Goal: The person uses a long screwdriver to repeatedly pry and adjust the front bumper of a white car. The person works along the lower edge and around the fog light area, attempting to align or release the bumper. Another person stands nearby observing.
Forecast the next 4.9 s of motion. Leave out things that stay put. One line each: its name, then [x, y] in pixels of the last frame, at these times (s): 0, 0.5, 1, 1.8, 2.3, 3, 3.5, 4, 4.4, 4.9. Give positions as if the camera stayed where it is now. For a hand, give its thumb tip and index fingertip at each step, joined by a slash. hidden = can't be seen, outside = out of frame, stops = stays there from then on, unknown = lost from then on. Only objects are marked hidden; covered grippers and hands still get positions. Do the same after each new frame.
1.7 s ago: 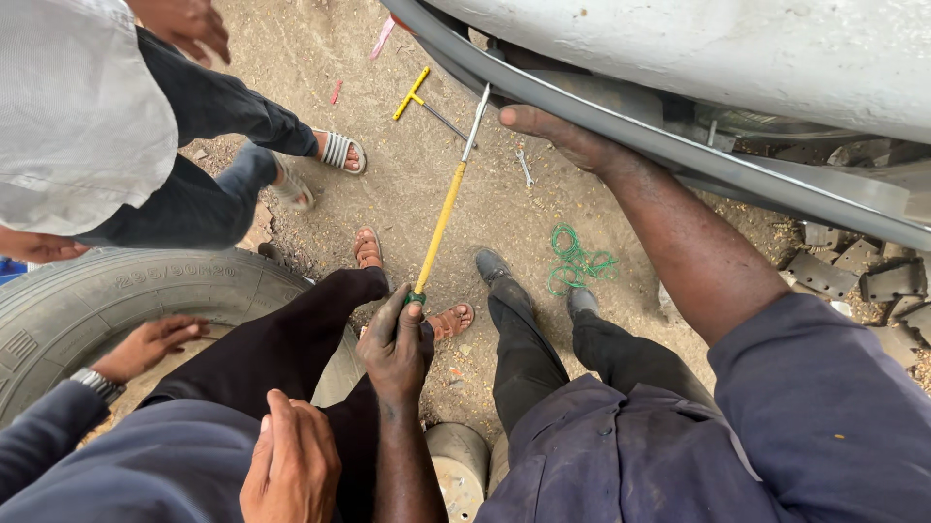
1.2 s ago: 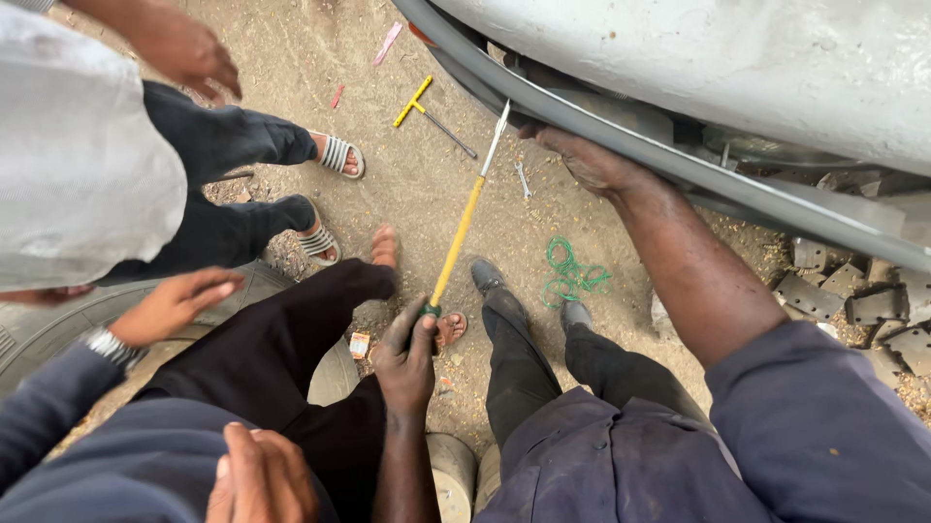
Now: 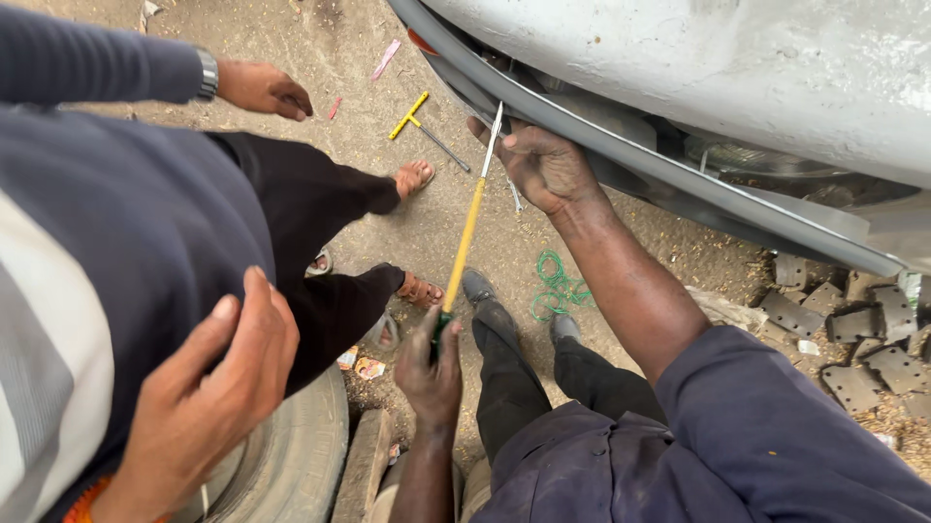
long yellow screwdriver with green handle: [468, 230] [478, 237] [442, 178] [407, 148] [452, 146] [435, 153] [432, 148] [437, 148] [416, 146] [439, 160]
grey headlight surround trim: [611, 148] [603, 122] [524, 68] [569, 18] [608, 26] hidden hidden [553, 52] [533, 53] [450, 62]
left hand: [459, 325]/[441, 308] [434, 331]/[459, 311] [445, 268]/[428, 256] [390, 225]/[375, 213] [427, 232]/[439, 226] [424, 243]/[415, 224] [405, 232]/[420, 222] [410, 234]/[417, 220] [409, 239]/[384, 215] [390, 236]/[429, 249]
right hand: [508, 146]/[505, 102] [511, 107]/[537, 150] [495, 32]/[505, 40] [484, 0]/[499, 19] [492, 20]/[498, 50] unknown

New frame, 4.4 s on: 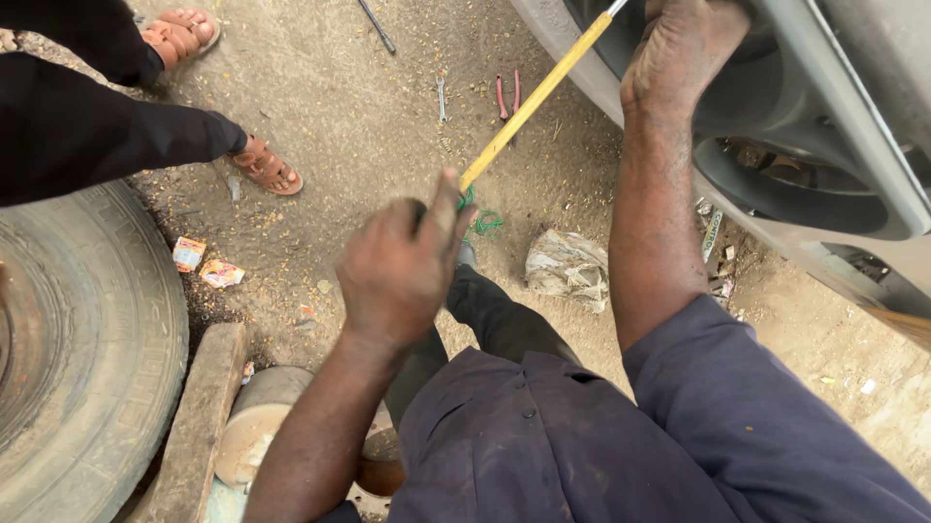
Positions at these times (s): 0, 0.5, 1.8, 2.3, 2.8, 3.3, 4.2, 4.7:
long yellow screwdriver with green handle: [535, 99] [529, 120] [529, 109] [527, 115] [513, 112] [521, 106] [509, 100] [499, 87]
grey headlight surround trim: [793, 73] [733, 30] stops
left hand: [470, 217]/[448, 174] [445, 206]/[472, 228] [481, 242]/[487, 200] [486, 253]/[454, 206] [467, 236]/[461, 197] [464, 223]/[462, 188] [453, 237]/[426, 183] [476, 249]/[438, 183]
right hand: outside/[665, 10] outside outside outside outside outside outside outside

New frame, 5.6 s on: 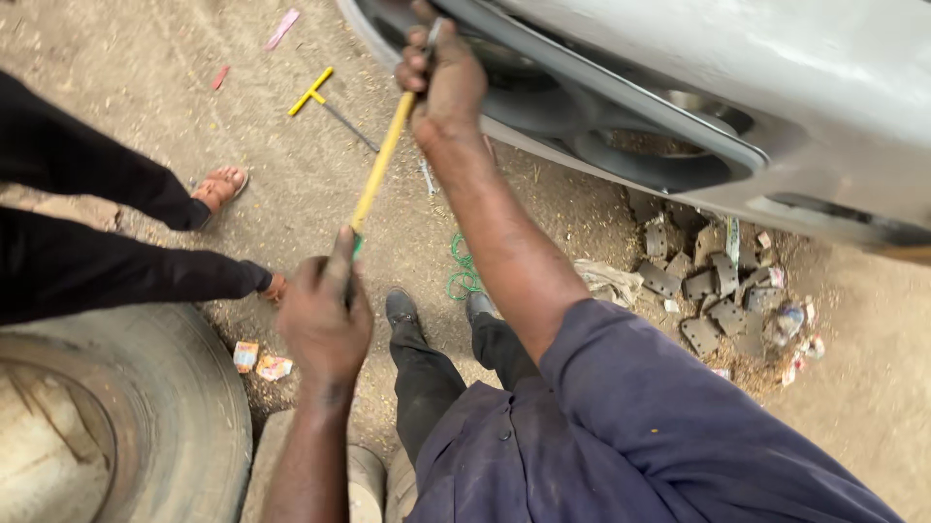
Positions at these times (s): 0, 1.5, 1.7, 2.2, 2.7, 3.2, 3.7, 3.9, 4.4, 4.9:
long yellow screwdriver with green handle: [383, 160] [467, 78] [471, 70] [516, 97] [575, 234] [570, 245] [569, 248] [571, 246] [572, 248] [569, 237]
grey headlight surround trim: [545, 65] [561, 172] [566, 171] [583, 174] [646, 144] stops
left hand: [359, 268]/[357, 230] [572, 173]/[541, 160] [576, 171]/[544, 162] [583, 176]/[550, 169] [532, 323]/[516, 294] [533, 322]/[537, 312] [531, 329]/[539, 318] [539, 341]/[535, 321] [544, 339]/[542, 321] [553, 334]/[534, 307]
right hand: [451, 18]/[420, 5] [591, 220]/[585, 177] [595, 216]/[593, 179] [623, 186]/[605, 198] [650, 138]/[628, 128] [636, 140]/[627, 124] [634, 137]/[625, 123] [631, 133]/[623, 120] stops

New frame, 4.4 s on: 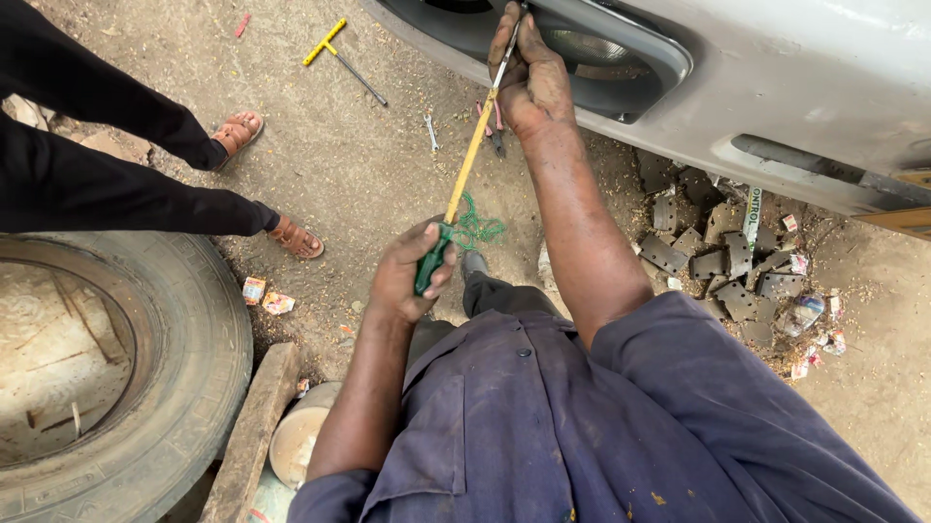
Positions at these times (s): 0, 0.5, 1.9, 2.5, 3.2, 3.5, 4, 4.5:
long yellow screwdriver with green handle: [474, 145] [470, 134] [492, 142] [503, 140] [488, 135] [457, 145] [433, 118] [431, 104]
left hand: [440, 229]/[449, 219] [457, 230]/[441, 206] [467, 219]/[456, 194] [470, 203]/[475, 197] [444, 193]/[476, 199] [471, 122]/[470, 148] outside outside
right hand: [529, 22]/[517, 7] [529, 17]/[520, 2] [556, 15]/[537, 6] [566, 21]/[555, 11] [540, 57]/[525, 46] [444, 216]/[418, 207] [381, 194]/[417, 182] [366, 184]/[408, 169]

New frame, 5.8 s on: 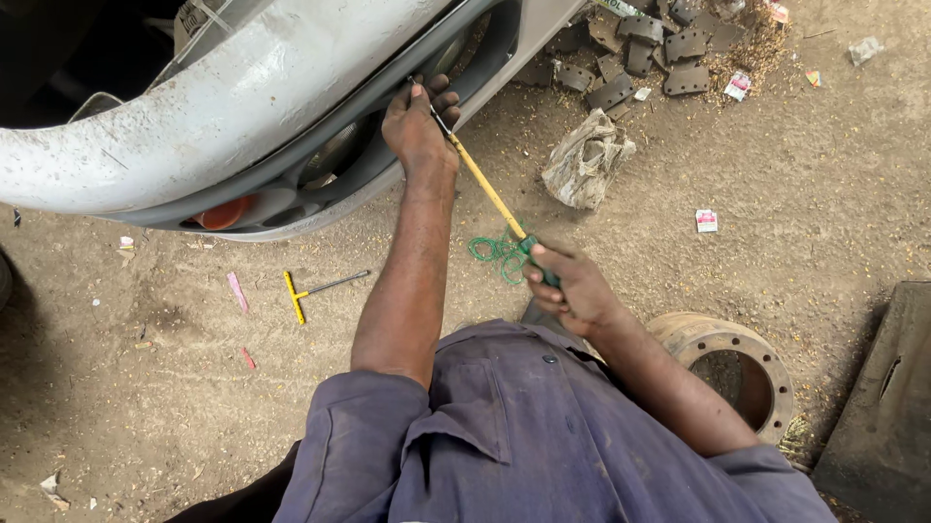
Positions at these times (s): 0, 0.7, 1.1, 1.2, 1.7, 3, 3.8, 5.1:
long yellow screwdriver with green handle: [484, 183] [485, 181] [474, 182] [473, 184] [467, 169] [470, 170] [478, 159] [485, 172]
left hand: [415, 85]/[423, 79] [405, 84]/[416, 82] [402, 81]/[409, 77] [401, 79]/[407, 74] [399, 80]/[398, 70] [848, 487]/[810, 446] [420, 88]/[426, 83] [415, 92]/[412, 83]
right hand: [527, 260]/[530, 226] [537, 243]/[526, 223] [525, 242]/[504, 233] [515, 256]/[511, 224] [497, 251]/[499, 222] [514, 230]/[505, 201] [529, 217]/[521, 192] [539, 233]/[530, 206]

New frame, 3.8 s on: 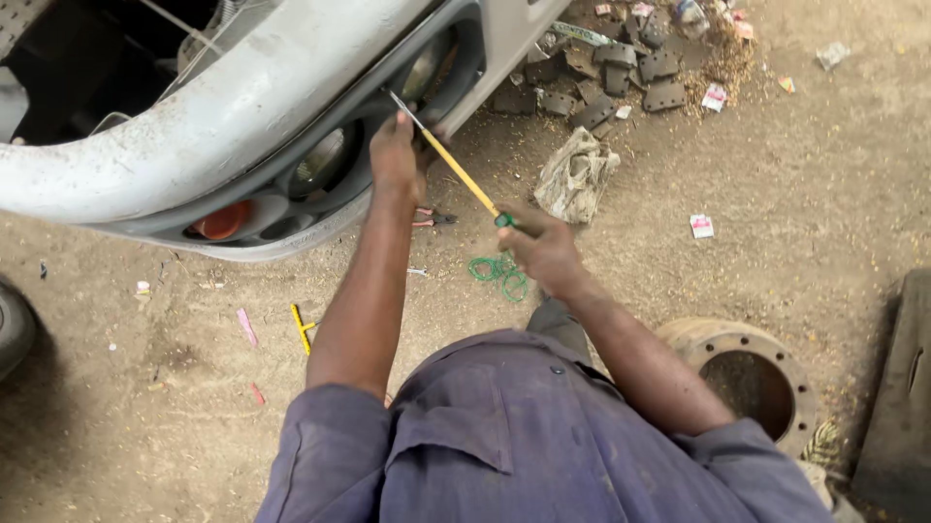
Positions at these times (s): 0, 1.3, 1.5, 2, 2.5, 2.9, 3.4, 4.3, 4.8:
long yellow screwdriver with green handle: [460, 171] [466, 183] [468, 181] [466, 179] [471, 180] [468, 181] [435, 172] [446, 172] [431, 166]
left hand: [404, 111]/[410, 106] [398, 114]/[397, 107] [402, 109]/[401, 104] [425, 129]/[429, 124] [445, 140]/[449, 130] [448, 151]/[449, 139] [368, 98]/[374, 94] [397, 117]/[402, 111] [403, 128]/[407, 125]
right hand: [508, 223]/[501, 200] [518, 237]/[508, 212] [522, 244]/[517, 218] [518, 245]/[507, 221] [529, 230]/[511, 219] [518, 229]/[508, 227] [491, 240]/[489, 207] [499, 208]/[480, 200] [484, 221]/[474, 199]

